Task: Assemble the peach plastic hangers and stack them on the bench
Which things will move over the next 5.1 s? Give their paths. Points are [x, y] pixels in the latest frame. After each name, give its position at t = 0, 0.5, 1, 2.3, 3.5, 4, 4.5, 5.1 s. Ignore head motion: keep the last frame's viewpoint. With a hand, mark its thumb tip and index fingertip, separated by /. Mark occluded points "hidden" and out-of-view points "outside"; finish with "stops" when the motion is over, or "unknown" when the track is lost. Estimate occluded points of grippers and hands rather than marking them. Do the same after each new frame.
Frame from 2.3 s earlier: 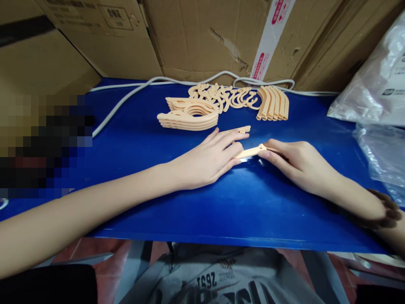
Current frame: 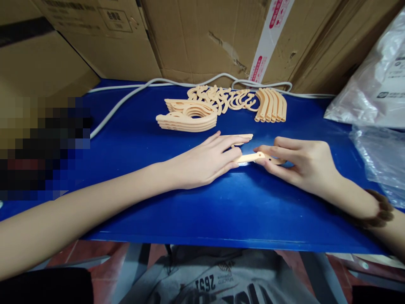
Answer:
peach folding plastic hanger: [244, 155] [244, 162] [231, 169] [230, 170] [230, 159] [234, 160] [236, 158] [251, 164]
left hand: [240, 164]/[239, 166] [238, 166]/[237, 167] [229, 150]/[241, 140] [228, 154]/[237, 147] [229, 145]/[236, 149] [224, 148]/[238, 151] [230, 149]/[244, 143] [231, 165]/[246, 143]
right hand: [261, 158]/[254, 152] [258, 174]/[262, 172] [253, 204]/[247, 185] [244, 201]/[251, 177] [256, 184]/[232, 173] [261, 174]/[242, 168] [260, 162]/[247, 149] [255, 161]/[249, 141]

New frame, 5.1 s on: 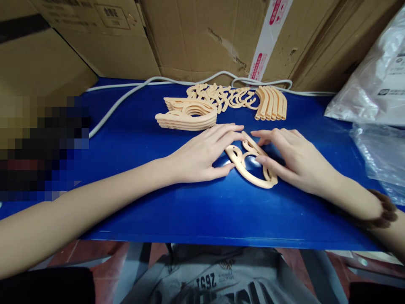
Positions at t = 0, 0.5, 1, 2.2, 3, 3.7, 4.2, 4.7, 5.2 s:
peach folding plastic hanger: [251, 162] [245, 155] [250, 139] [191, 90] [191, 107] [191, 107] [191, 107] stops
left hand: [232, 164]/[246, 141] [236, 167]/[248, 134] [237, 159]/[251, 121] [185, 111]/[184, 76] [182, 120]/[187, 92] [181, 120]/[188, 93] [185, 123]/[186, 93] [185, 119]/[186, 92] [235, 163]/[250, 140]
right hand: [255, 160]/[249, 139] [263, 148]/[259, 126] [272, 138]/[283, 152] [255, 161]/[249, 147] stops

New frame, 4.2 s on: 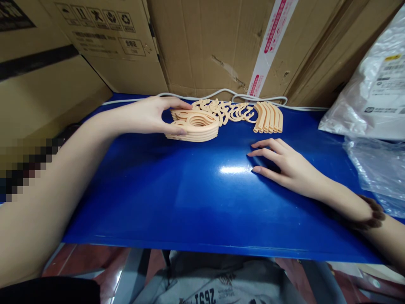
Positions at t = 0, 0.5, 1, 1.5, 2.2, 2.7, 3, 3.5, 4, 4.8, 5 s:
peach plastic hanger hook: hidden hidden [249, 114] [249, 114] [243, 111] [243, 110] [249, 106] [246, 148] [238, 164] stops
left hand: [188, 135]/[190, 108] [189, 131]/[191, 107] [234, 172]/[248, 152] [236, 181]/[243, 161] [237, 180]/[245, 161] [238, 180]/[244, 162] [237, 180]/[244, 162] [236, 171]/[241, 162] [232, 170]/[234, 169] stops
right hand: [255, 170]/[247, 157] [255, 170]/[247, 157] [255, 170]/[248, 155] [255, 169]/[248, 156] [242, 116]/[244, 117] [238, 112]/[243, 117] [247, 116]/[248, 118] [256, 160]/[254, 161] [250, 179]/[244, 178] unknown

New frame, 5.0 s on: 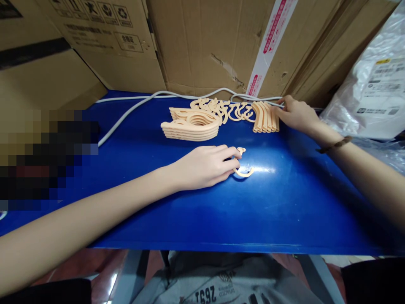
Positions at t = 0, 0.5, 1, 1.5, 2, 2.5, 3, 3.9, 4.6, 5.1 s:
peach plastic hanger hook: [240, 164] [240, 164] [238, 164] [241, 153] [241, 153] [248, 165] [251, 170] [244, 136] [238, 138] [244, 135]
peach curved hanger arm: [273, 117] [274, 117] [282, 111] [261, 158] [249, 178] [256, 183] [256, 183] [251, 180] [253, 185] [255, 184]
peach curved hanger arm: [277, 117] [278, 117] [285, 111] [263, 155] [249, 171] [256, 176] stops
left hand: [234, 170]/[234, 168] [233, 169]/[234, 168] [232, 167]/[234, 168] [236, 161]/[237, 160] [234, 159]/[237, 158] [239, 173]/[240, 172] [239, 178]/[246, 176] [235, 180]/[232, 172] [236, 176]/[230, 173] [236, 180]/[229, 175]
right hand: [270, 108]/[279, 105] [268, 111]/[278, 105] [279, 108]/[283, 106] [258, 161]/[253, 150] [249, 175]/[244, 169] [257, 161]/[243, 156] [254, 161]/[251, 159] [238, 145]/[242, 149] [240, 144]/[243, 152] [240, 143]/[243, 147]

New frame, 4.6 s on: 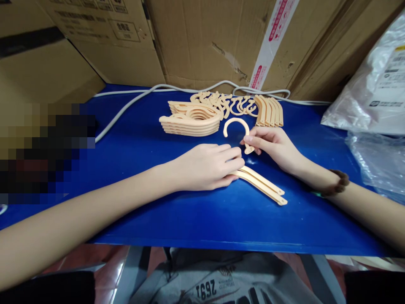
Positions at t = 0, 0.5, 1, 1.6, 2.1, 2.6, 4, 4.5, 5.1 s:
peach plastic hanger hook: [240, 133] [246, 129] [247, 130] [248, 129] [249, 132] [248, 132] [251, 129] stops
peach curved hanger arm: [256, 182] [258, 181] [275, 179] [252, 157] [215, 157] [215, 162] [215, 154] [215, 149] [215, 149]
left hand: [238, 172]/[232, 169] [238, 177]/[231, 172] [246, 160]/[239, 160] [241, 125]/[232, 135] [243, 134]/[224, 155] [229, 159]/[215, 164] [226, 154]/[221, 157] [231, 153]/[233, 149] [233, 155]/[236, 149]
right hand: [243, 139]/[245, 147] [243, 138]/[246, 142] [242, 140]/[248, 132] [244, 140]/[248, 128] [244, 141]/[250, 129] [244, 142]/[245, 122] [247, 138]/[250, 120] [249, 136]/[249, 117] [249, 138]/[246, 118]

